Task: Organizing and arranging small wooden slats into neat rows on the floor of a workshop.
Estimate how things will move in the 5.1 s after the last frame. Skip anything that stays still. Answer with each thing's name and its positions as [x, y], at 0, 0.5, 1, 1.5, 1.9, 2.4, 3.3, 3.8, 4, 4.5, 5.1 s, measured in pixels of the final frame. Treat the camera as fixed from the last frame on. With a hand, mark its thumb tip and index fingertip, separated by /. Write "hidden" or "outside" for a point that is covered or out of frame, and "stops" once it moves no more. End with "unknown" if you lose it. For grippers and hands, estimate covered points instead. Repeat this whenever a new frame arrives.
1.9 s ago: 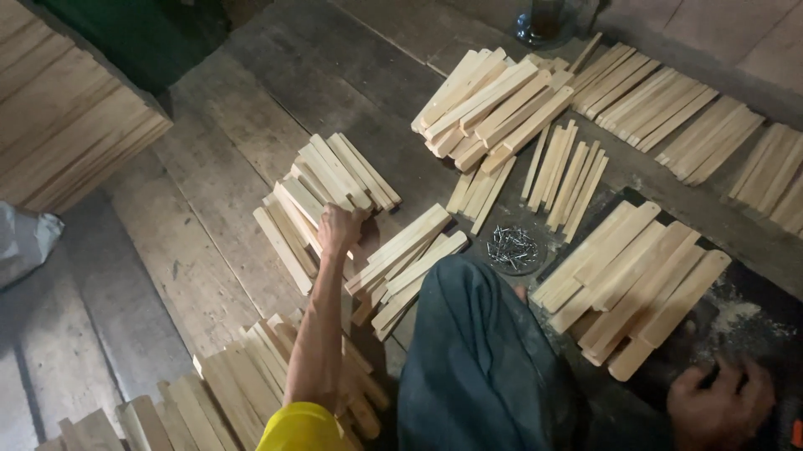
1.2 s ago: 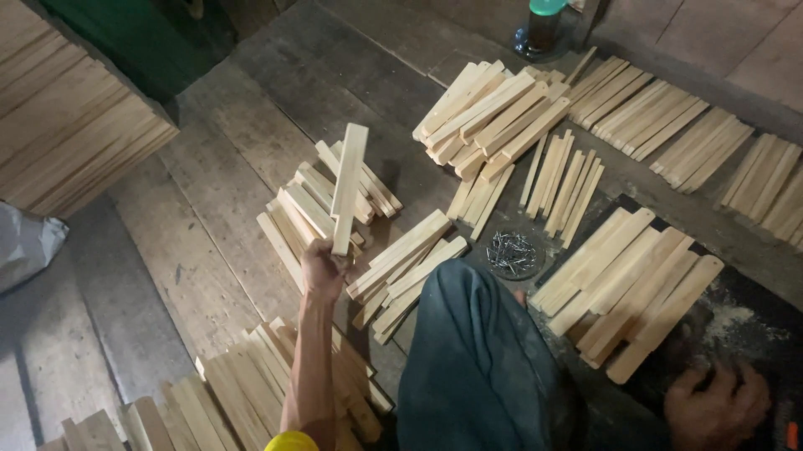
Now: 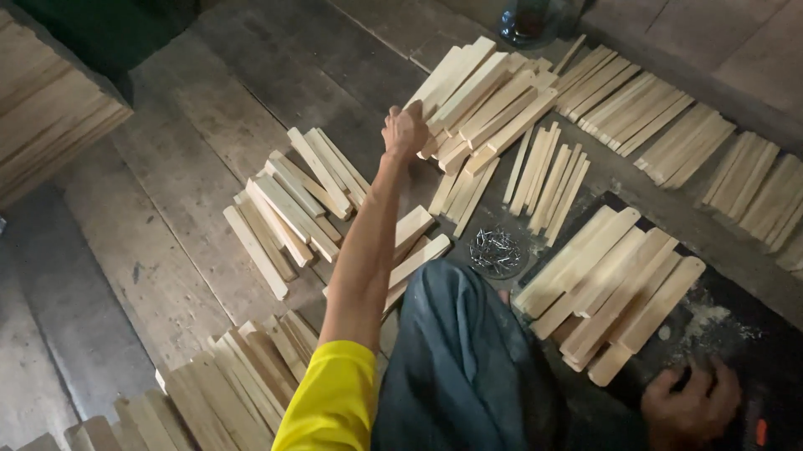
notched wooden slat: [320, 169] [315, 162] [311, 157] [444, 66] [480, 95] [480, 96] [480, 96] hidden hidden hidden hidden
notched wooden slat: [339, 167] [339, 167] [339, 167] [339, 167] [339, 167] [330, 163] [374, 153] [465, 75] [481, 97] stops
notched wooden slat: hidden [344, 176] [344, 176] [344, 176] [344, 176] [344, 176] [344, 176] [344, 176] [344, 176] [339, 159] [373, 111]
left hand: [418, 121]/[421, 108] [359, 187]/[328, 197] [327, 210]/[338, 213] [403, 138]/[400, 127] [442, 134]/[432, 137] [351, 186]/[330, 186] [359, 181]/[371, 178] [447, 114]/[446, 87] [398, 148]/[390, 140] [385, 191]/[364, 178] [368, 164]/[358, 146]

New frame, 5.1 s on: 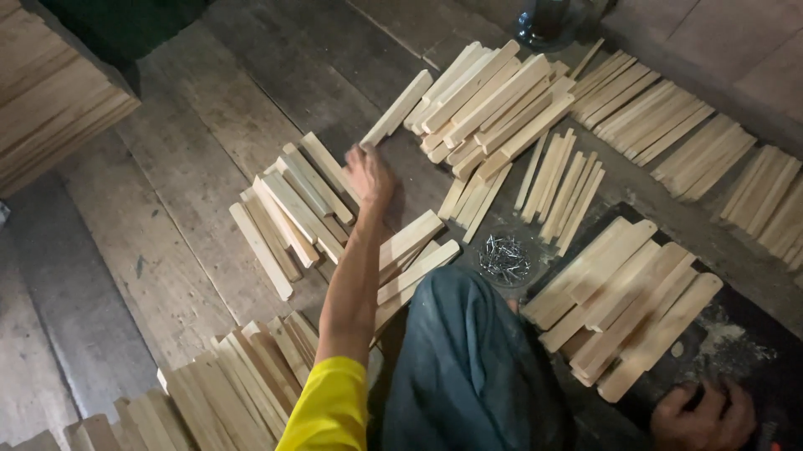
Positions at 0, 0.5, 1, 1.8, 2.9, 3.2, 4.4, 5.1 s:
notched wooden slat: [329, 167] [328, 165] [389, 236] [385, 247] stops
notched wooden slat: [319, 183] [319, 183] [319, 183] [341, 168] [429, 81] [391, 61] stops
notched wooden slat: hidden hidden [308, 191] [308, 191] [308, 191] [307, 187] [384, 100] [384, 100]
notched wooden slat: hidden hidden hidden [294, 204] [294, 204] [294, 204] [292, 201] [344, 194]
left hand: [379, 164]/[369, 146] [356, 188]/[346, 180] [342, 269]/[359, 256] [351, 203]/[357, 202] [375, 166]/[369, 157] [338, 220]/[328, 211] [316, 221]/[288, 223] [327, 218]/[344, 211]

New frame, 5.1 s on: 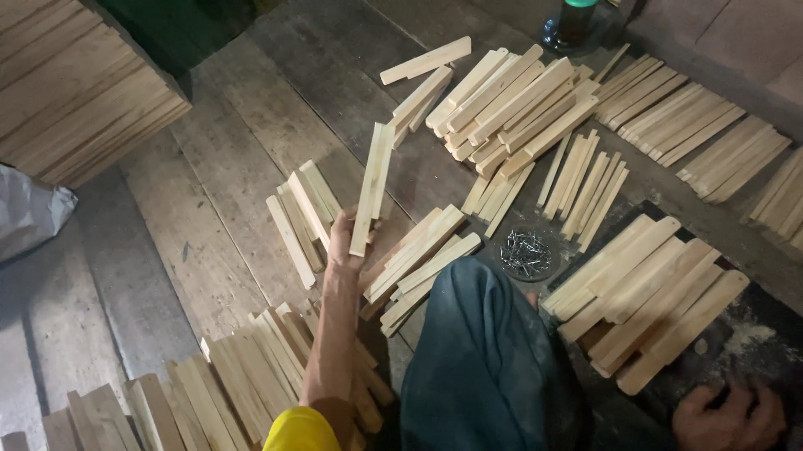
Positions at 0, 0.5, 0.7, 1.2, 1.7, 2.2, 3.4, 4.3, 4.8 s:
notched wooden slat: [373, 188] [392, 191] [396, 193] [400, 224] [400, 224] [400, 224] hidden hidden hidden
notched wooden slat: [311, 212] [311, 212] [311, 212] [311, 212] [307, 208] [356, 184] [407, 223] hidden hidden
notched wooden slat: [322, 193] [322, 193] [322, 193] [322, 193] [322, 193] [322, 193] [318, 195] [412, 207] [422, 210]
pair of notched wooden slats: [294, 238] [294, 238] [294, 238] [294, 238] [294, 238] [294, 238] [294, 238] [294, 238] [292, 218]
left hand: [356, 210]/[372, 205] [368, 219]/[390, 211] [371, 215]/[385, 207] [362, 232]/[367, 229] [334, 241]/[329, 247] [355, 234]/[349, 238] [346, 227]/[343, 231] [367, 245]/[376, 247] [321, 239]/[296, 255]

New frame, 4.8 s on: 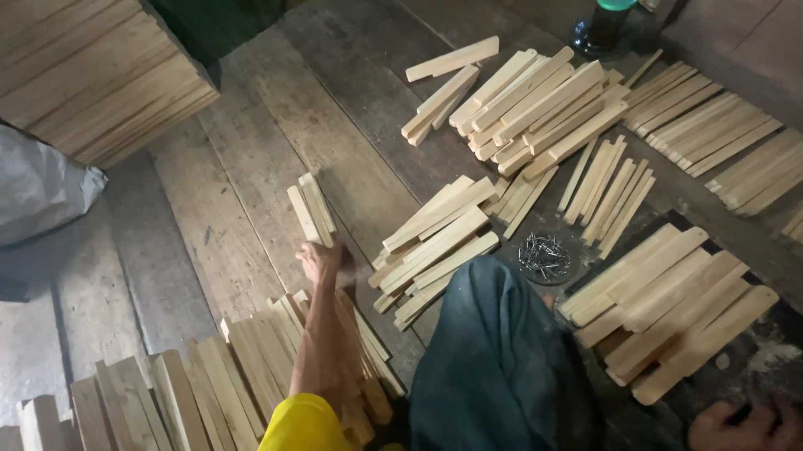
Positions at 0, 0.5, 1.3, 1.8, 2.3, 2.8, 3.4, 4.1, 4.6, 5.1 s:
notched wooden slat: [439, 213] [439, 213] [439, 213] [439, 213] [439, 213] [417, 201] [417, 194] [417, 194] [417, 194] hidden
pair of notched wooden slats: [312, 212] [378, 186] [413, 188] [418, 196] [418, 196] [397, 188] [395, 179] stops
small pile of wooden slats: [437, 263] [437, 263] [437, 263] [438, 250] [431, 249] [404, 242] [405, 240] [405, 240] [405, 240] hidden
bundle of rounded wooden slats: [666, 308] [666, 308] [666, 308] [666, 308] [666, 308] [666, 308] [666, 308] [687, 308] [651, 261] [428, 236]
left hand: [339, 234]/[313, 248] [377, 226]/[356, 212] [392, 218]/[388, 210] [489, 256]/[479, 206] [445, 273]/[474, 248] [436, 267]/[445, 238] [573, 288]/[568, 265] [678, 337]/[600, 297] [597, 313]/[547, 253] [387, 262]/[372, 238]
right hand: [735, 407]/[749, 399] [734, 402]/[744, 397] [748, 402]/[759, 400] [751, 411]/[764, 401] [745, 414]/[764, 405] [748, 418]/[768, 404] [679, 388]/[695, 390] [655, 343]/[681, 346] [601, 330]/[616, 312] [395, 275]/[434, 288]

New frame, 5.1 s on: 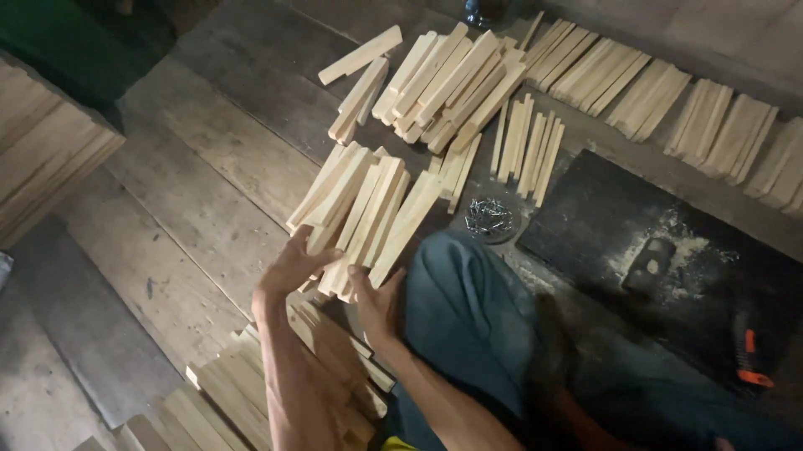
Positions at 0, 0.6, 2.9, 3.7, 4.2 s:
pair of notched wooden slats: [322, 183] [335, 170] [317, 181] stops
bundle of rounded wooden slats: [373, 223] [384, 242] [358, 222] stops
notched wooden slat: hidden hidden [415, 253] [621, 300] [585, 299]
left hand: [338, 256]/[318, 238] [340, 173]/[316, 179] [412, 274]/[397, 265] [611, 296]/[625, 297] [596, 312]/[576, 295]
right hand: [348, 266]/[391, 270] [380, 277]/[405, 282] outside [599, 343]/[590, 332] [573, 336]/[570, 330]

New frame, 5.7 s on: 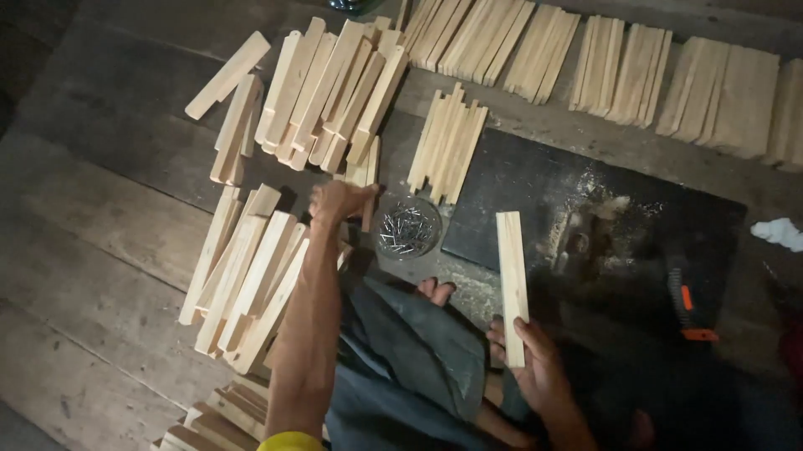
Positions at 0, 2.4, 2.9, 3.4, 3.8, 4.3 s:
notched wooden slat: [512, 288] hidden hidden [498, 264] [536, 250] [539, 248]
row of thin wooden slats: [489, 43] [558, 60] [584, 46] [597, 43] [601, 53] [601, 53]
left hand: [379, 189]/[354, 206] [465, 9]/[457, 25] [480, 15]/[474, 23] [502, 27]/outside [543, 202]/[523, 182] [551, 250]/[540, 219]

